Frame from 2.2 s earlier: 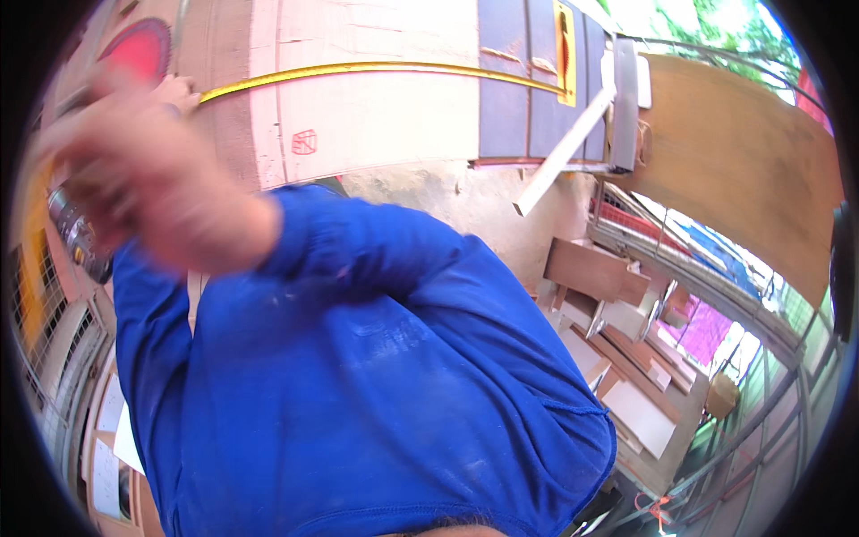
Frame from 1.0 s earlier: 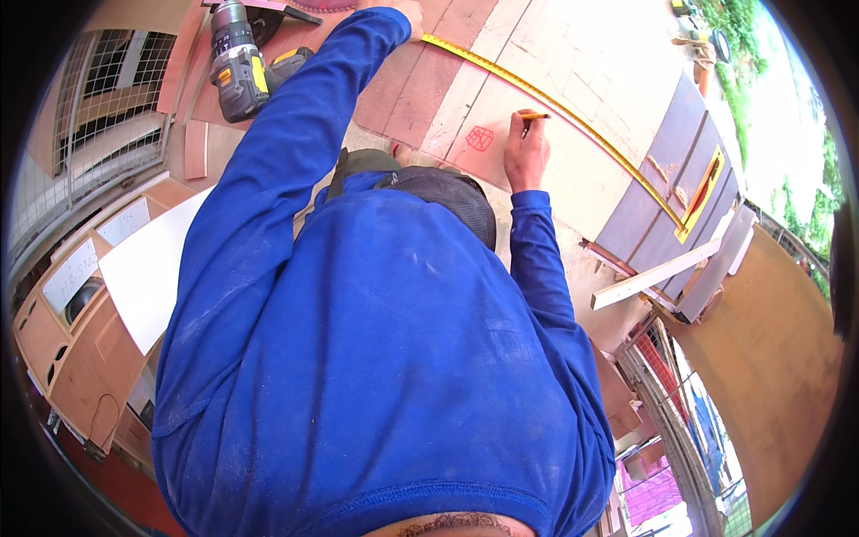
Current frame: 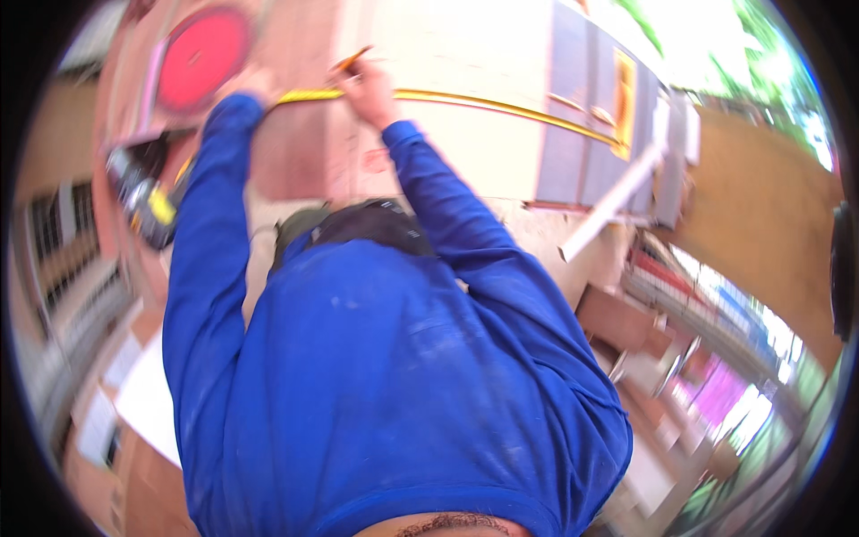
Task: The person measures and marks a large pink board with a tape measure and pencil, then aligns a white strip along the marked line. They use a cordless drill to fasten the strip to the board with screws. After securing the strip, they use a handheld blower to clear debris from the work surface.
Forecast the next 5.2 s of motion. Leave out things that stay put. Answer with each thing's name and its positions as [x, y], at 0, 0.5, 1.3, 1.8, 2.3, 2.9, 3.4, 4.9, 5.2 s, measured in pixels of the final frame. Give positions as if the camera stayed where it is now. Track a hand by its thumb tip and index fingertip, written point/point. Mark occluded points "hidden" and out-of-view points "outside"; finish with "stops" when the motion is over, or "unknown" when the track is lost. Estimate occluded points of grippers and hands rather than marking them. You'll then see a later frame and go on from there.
yellow tape measure: [443, 98] [455, 93] [411, 97] [438, 111] [436, 105] [441, 105] [439, 103] [427, 103] [425, 102]
orange pencil: [352, 59] [558, 128] [605, 133] [605, 149] [479, 84] [343, 64] [337, 67] [329, 71] [329, 70]
left hand: [278, 88]/[268, 82] [255, 86]/[244, 79] [248, 75]/[237, 71] [246, 96]/[233, 90] [274, 101]/[269, 87] [271, 98]/[266, 85] [273, 97]/[264, 84] [285, 97]/[262, 88] [284, 98]/[263, 89]
right hand: [335, 74]/[341, 71] [546, 123]/[539, 124] [604, 129]/[604, 133] [597, 143]/[592, 143] [456, 87]/[452, 85] [319, 80]/[325, 76] [317, 82]/[325, 79] [311, 87]/[317, 82] [309, 86]/[318, 81]

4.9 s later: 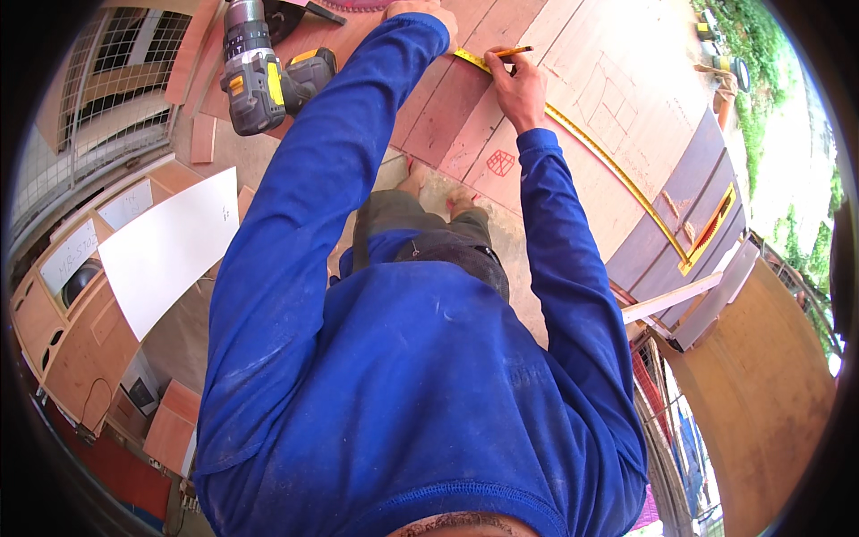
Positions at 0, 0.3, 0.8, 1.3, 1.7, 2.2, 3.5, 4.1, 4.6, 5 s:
yellow tape measure: [577, 133] [576, 132] [575, 130] [579, 131] [579, 133] [578, 134] [581, 128] [611, 149] [617, 160] [640, 154]
orange pencil: [511, 51] [511, 50] [509, 43] [553, 35] [512, 45] [506, 43] [639, 219] [659, 222] [665, 225] [679, 232]
left hand: [455, 47]/[434, 24] [455, 47]/[435, 25] [448, 39]/[434, 24] [444, 34]/[436, 24] [445, 36]/[435, 24] [445, 35]/[435, 24] [445, 27]/[436, 15] [431, 18]/[421, 4] [437, 15]/[424, 2] outside
right hand: [489, 54]/[493, 53] [487, 53]/[493, 52] [487, 51]/[495, 51] [522, 33]/[531, 35] [490, 51]/[495, 49] [486, 52]/[490, 49] [634, 197]/[626, 197] [658, 204]/[647, 202] [664, 208]/[652, 205] [681, 213]/[670, 211]

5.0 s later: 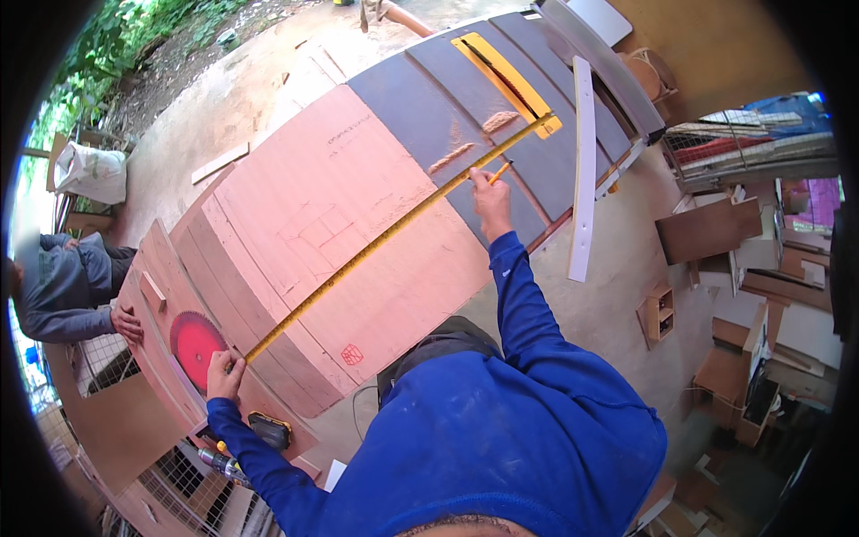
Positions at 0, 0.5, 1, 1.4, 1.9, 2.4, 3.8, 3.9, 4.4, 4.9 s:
yellow tape measure: [387, 235] [310, 180] [297, 160] [291, 158] [284, 170] [279, 173] [269, 182] stops
orange pencil: [498, 173] [412, 97] [405, 80] [408, 79] hidden hidden [207, 217] [208, 217] [206, 221] [210, 214]
left hand: [243, 363]/[236, 364] [206, 321]/[200, 324] [197, 281]/[191, 285] [195, 267]/[189, 272] [198, 257]/[193, 260] [200, 257]/[197, 260] [197, 260]/[195, 254] [196, 261]/[194, 255] [195, 263]/[192, 256] [197, 255]/[192, 247]
right hand: [474, 169]/[471, 181] [389, 108]/[394, 114] [380, 94]/[385, 100] [384, 88]/[383, 96] [395, 90]/[395, 97] [406, 85]/[396, 95] [202, 237]/[209, 231] [203, 237]/[210, 231] [203, 239]/[208, 232] [205, 232]/[212, 224]

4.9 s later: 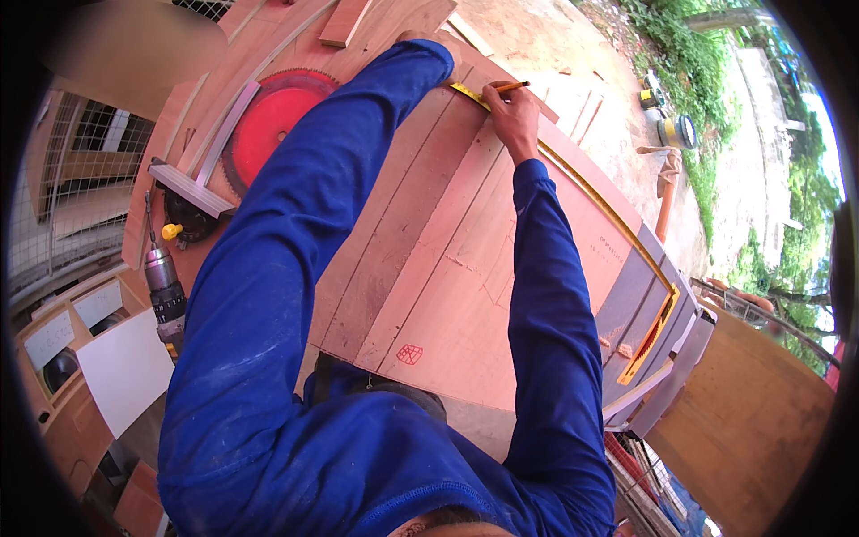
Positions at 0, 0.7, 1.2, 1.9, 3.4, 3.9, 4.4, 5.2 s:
yellow tape measure: [570, 172] [559, 154] [561, 160] [568, 163] [562, 160] stops
orange pencil: [510, 87] [519, 80] [519, 84] [498, 80] [492, 80] [487, 79] [491, 77] [499, 81]
left hand: [440, 72]/[438, 58] [413, 59]/[401, 53] [423, 68]/[410, 60] stops
right hand: [487, 85]/[489, 88] [507, 80]/[505, 90] [502, 83]/[504, 84] [477, 83]/[479, 82] [471, 83]/[474, 84] [468, 82]/[471, 83] [467, 81]/[476, 84] [473, 81]/[480, 82]

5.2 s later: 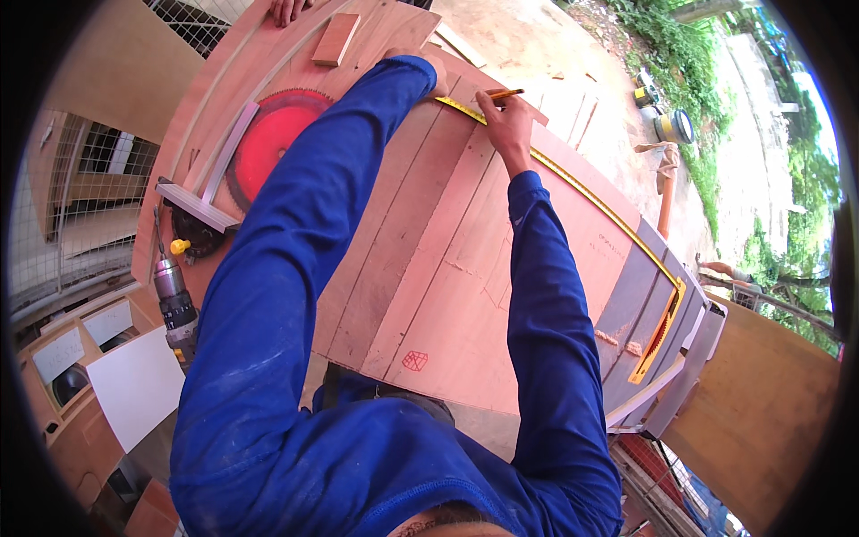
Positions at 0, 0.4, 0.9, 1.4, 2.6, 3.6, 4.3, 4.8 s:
yellow tape measure: [564, 175] [566, 174] [563, 171] [531, 160] [494, 398] [445, 451] [514, 399] [579, 371]
orange pencil: [505, 95] [502, 95] [494, 97] [504, 84] [575, 407] [506, 476] [563, 470] [578, 451]
long white wooden strip: [650, 391] [650, 391] [650, 391] [650, 391] [650, 391] [650, 391] [650, 391] [632, 442]
left hand: [429, 84]/[423, 77] [434, 80]/[429, 74] [434, 82]/[427, 75] [423, 97]/[415, 86] [347, 445]/[334, 438] [390, 484]/[383, 446] [524, 432]/[530, 402] [577, 407]/[601, 396]
right hand: [479, 95]/[486, 96] [477, 95]/[483, 97] [473, 98]/[478, 98] [488, 101]/[497, 102] [571, 395]/[558, 383] [499, 462]/[489, 450] [559, 461]/[557, 454] [577, 439]/[567, 441]

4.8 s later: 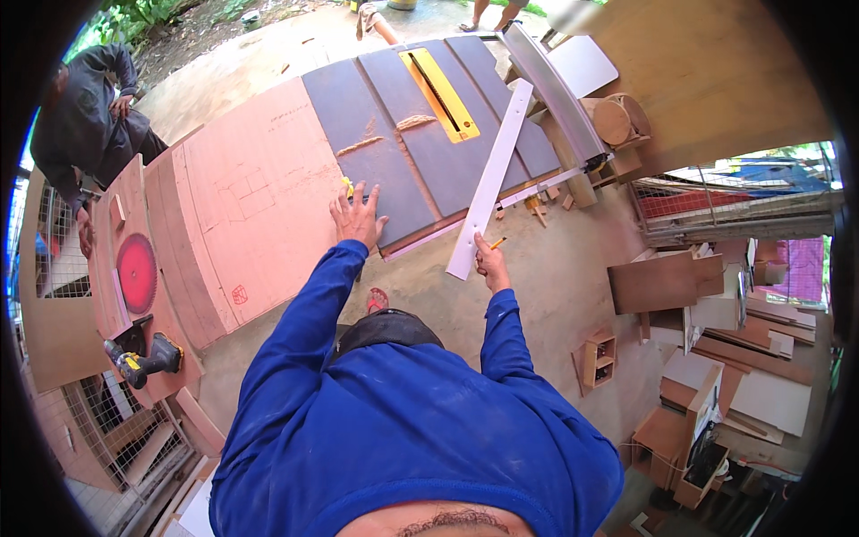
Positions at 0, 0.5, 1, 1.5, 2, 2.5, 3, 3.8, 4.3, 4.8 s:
yellow tape measure: [352, 195] [363, 221] stops
orange pencil: [497, 244] [465, 227] [406, 255] [255, 297] [238, 317] [229, 309] [249, 273] [247, 262] stops
long white wooden strip: [493, 175] [472, 165] [408, 179] [218, 282] [197, 300] [196, 278] [225, 241] [226, 228] [227, 205] [223, 196]
left hand: [382, 215]/[373, 186] [442, 259]/[420, 231] [368, 294]/[374, 286] [252, 396]/[215, 371] [226, 419]/[203, 397] [224, 385]/[218, 371] [232, 353]/[230, 339] [228, 341]/[228, 331] [229, 334]/[232, 329] [225, 330]/[229, 327]
right hand: [474, 237]/[473, 249] [438, 219]/[450, 233] [370, 247]/[390, 263] [233, 299]/[245, 310] [227, 312]/[223, 321] [218, 322]/[224, 325] [241, 288]/[249, 286] [240, 277]/[250, 276] [239, 278]/[248, 278] [233, 275]/[242, 279]

